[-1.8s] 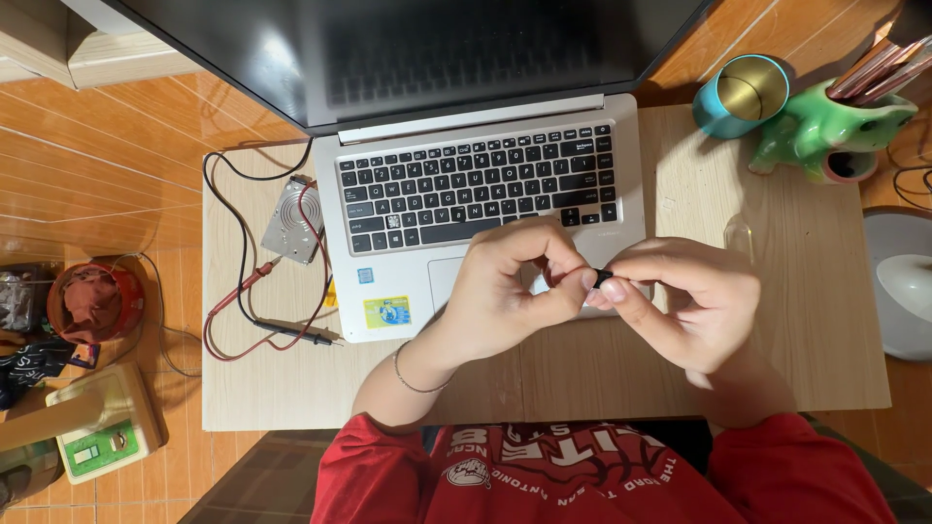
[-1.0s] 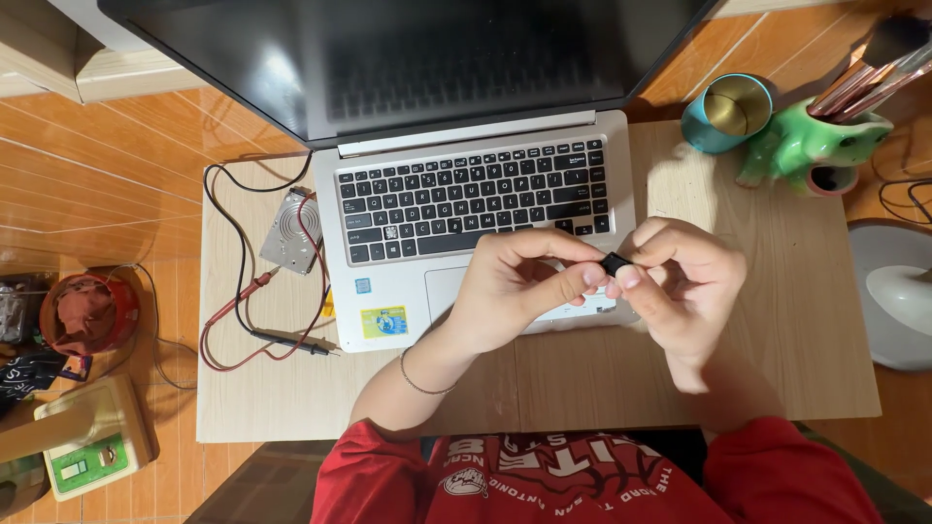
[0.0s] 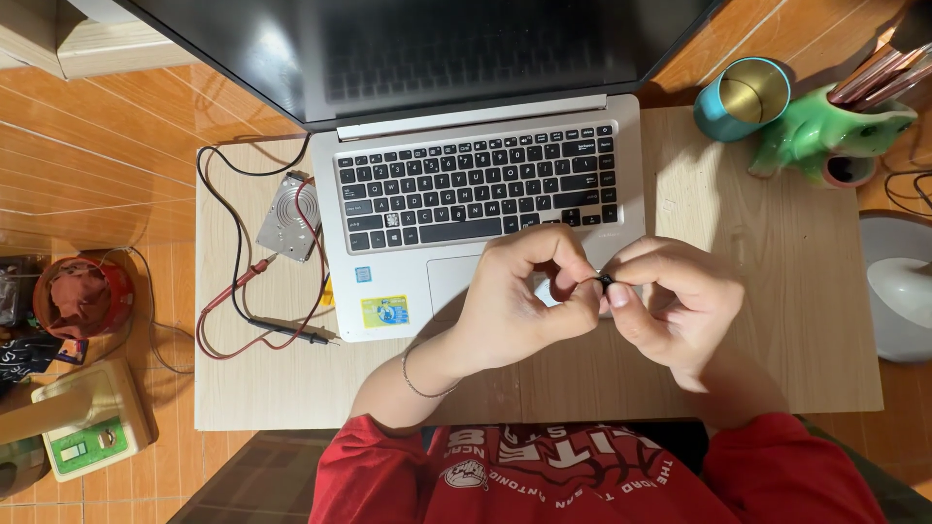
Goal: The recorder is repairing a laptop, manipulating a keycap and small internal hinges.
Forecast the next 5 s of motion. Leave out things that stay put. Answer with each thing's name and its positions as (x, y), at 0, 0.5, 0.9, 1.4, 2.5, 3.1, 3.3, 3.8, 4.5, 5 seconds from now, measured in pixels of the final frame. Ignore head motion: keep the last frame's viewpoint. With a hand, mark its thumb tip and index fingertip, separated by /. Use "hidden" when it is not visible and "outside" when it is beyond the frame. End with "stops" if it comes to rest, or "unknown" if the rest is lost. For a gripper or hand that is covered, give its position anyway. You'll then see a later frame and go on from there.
black keycap: (604, 281) (603, 288) (607, 291) (620, 264) (622, 273) (607, 266) (608, 263) (609, 275) (619, 289) (618, 290)
left hand: (596, 293)/(580, 289) (591, 304)/(577, 296) (594, 307)/(581, 295) (577, 269)/(595, 254) (606, 293)/(615, 262) (597, 278)/(592, 258) (589, 278)/(583, 268) (585, 303)/(590, 285) (592, 316)/(600, 296) (587, 312)/(602, 297)
right hand: (612, 279)/(616, 283) (609, 286)/(614, 289) (611, 289)/(624, 297) (637, 261)/(635, 274) (639, 260)/(632, 281) (625, 253)/(622, 275) (631, 250)/(626, 271) (635, 265)/(632, 279) (631, 281)/(636, 284) (641, 286)/(629, 286)

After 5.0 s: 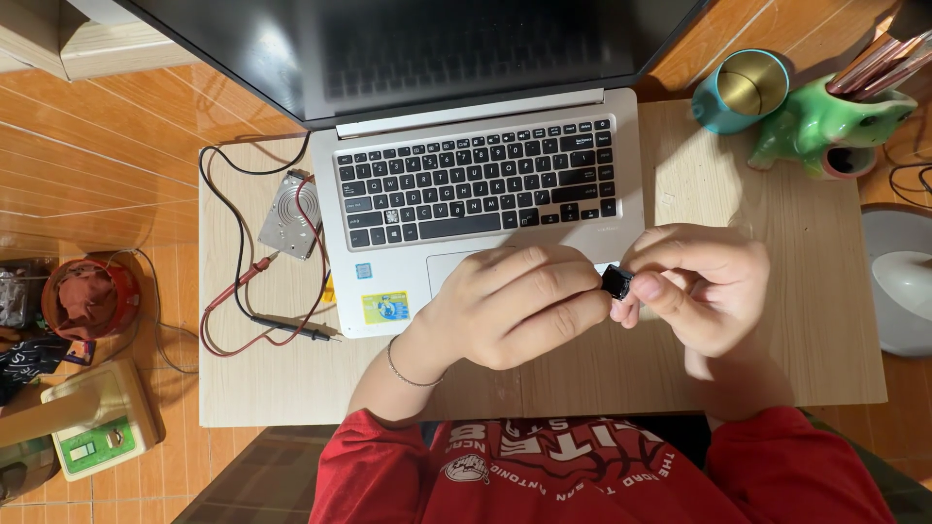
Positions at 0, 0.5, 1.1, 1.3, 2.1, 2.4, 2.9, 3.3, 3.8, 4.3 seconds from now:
black keycap: (616, 281) (630, 265) (627, 263) (624, 262) (619, 273) (617, 274) (615, 280) (620, 285) (620, 290) (626, 297)
left hand: (584, 303)/(599, 287) (608, 289)/(604, 264) (599, 277)/(605, 266) (594, 274)/(602, 265) (591, 281)/(593, 280) (593, 284)/(596, 282) (593, 293)/(597, 287) (591, 293)/(595, 289) (595, 298)/(596, 292) (592, 307)/(595, 300)
right hand: (639, 278)/(627, 278) (642, 267)/(644, 273) (652, 265)/(635, 272) (648, 265)/(633, 268) (619, 292)/(625, 247) (619, 300)/(627, 253) (616, 304)/(626, 255) (620, 306)/(629, 262) (617, 306)/(627, 265) (623, 321)/(625, 272)

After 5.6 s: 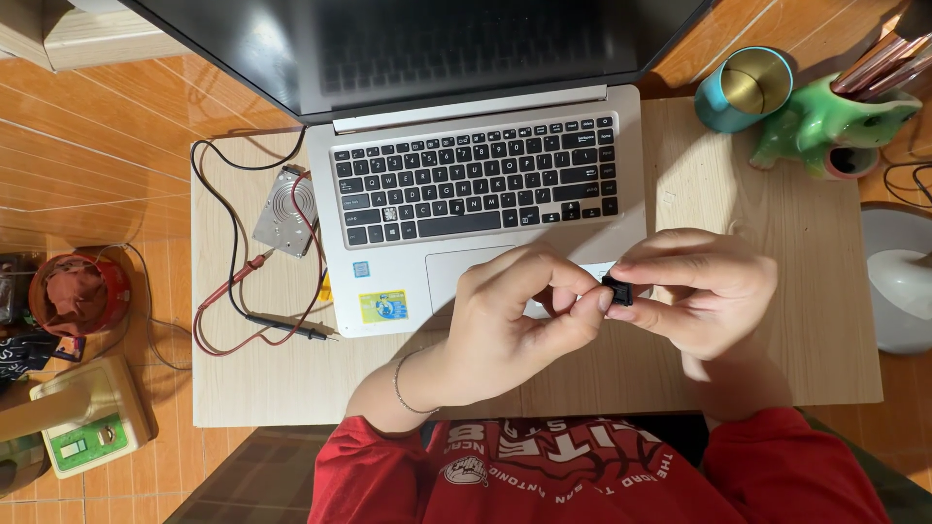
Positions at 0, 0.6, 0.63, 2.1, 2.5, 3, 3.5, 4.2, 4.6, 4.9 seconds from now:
black keycap: (619, 291) (618, 287) (618, 287) (628, 272) (615, 276) (613, 250) (540, 241) (495, 255) (501, 256) (498, 264)
small black square key hinge: hidden hidden hidden hidden hidden hidden (541, 233) (410, 241) (352, 244) (315, 246)
left hand: (605, 300)/(581, 299) (605, 290)/(583, 286) (604, 290)/(585, 285) (608, 283)/(609, 273) (596, 273)/(595, 271) (599, 247)/(590, 246) (534, 242)/(538, 225) (390, 239)/(388, 220) (368, 242)/(363, 230) (481, 262)/(487, 254)
right hand: (614, 308)/(624, 265) (611, 304)/(624, 261) (612, 303)/(624, 261) (633, 274)/(645, 281) (615, 285)/(629, 277) (623, 258)/(623, 254) (550, 241)/(553, 242) (507, 259)/(507, 257) (513, 263)/(508, 250) (502, 281)/(498, 272)

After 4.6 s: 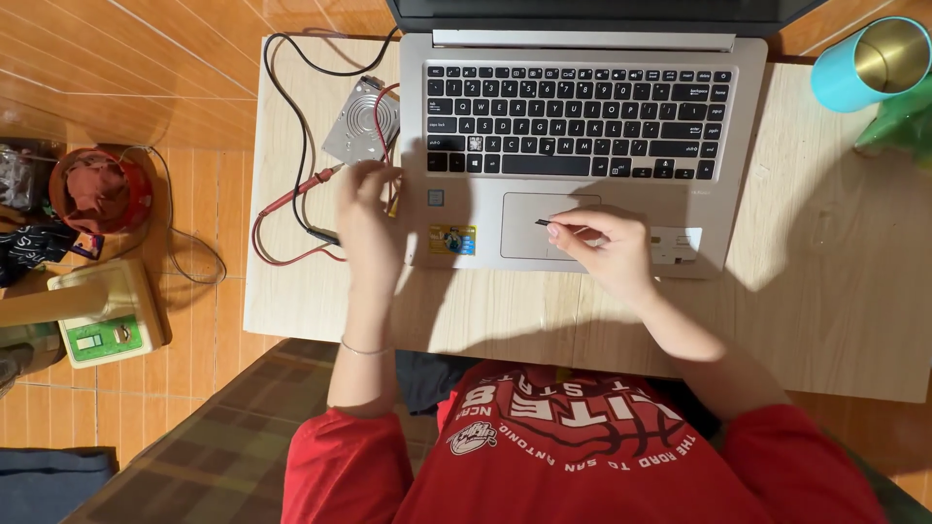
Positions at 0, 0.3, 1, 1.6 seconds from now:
black keycap: (543, 223) (540, 232) (491, 187) (483, 178)
small black square key hinge: (394, 187) (353, 183) stops
left hand: (408, 188)/(406, 174) (524, 226)/(530, 219) (485, 185)/(488, 180) (475, 182)/(479, 171)
right hand: (555, 232)/(552, 218) (539, 249)/(537, 239) (542, 205)/(554, 151) (558, 198)/(552, 156)

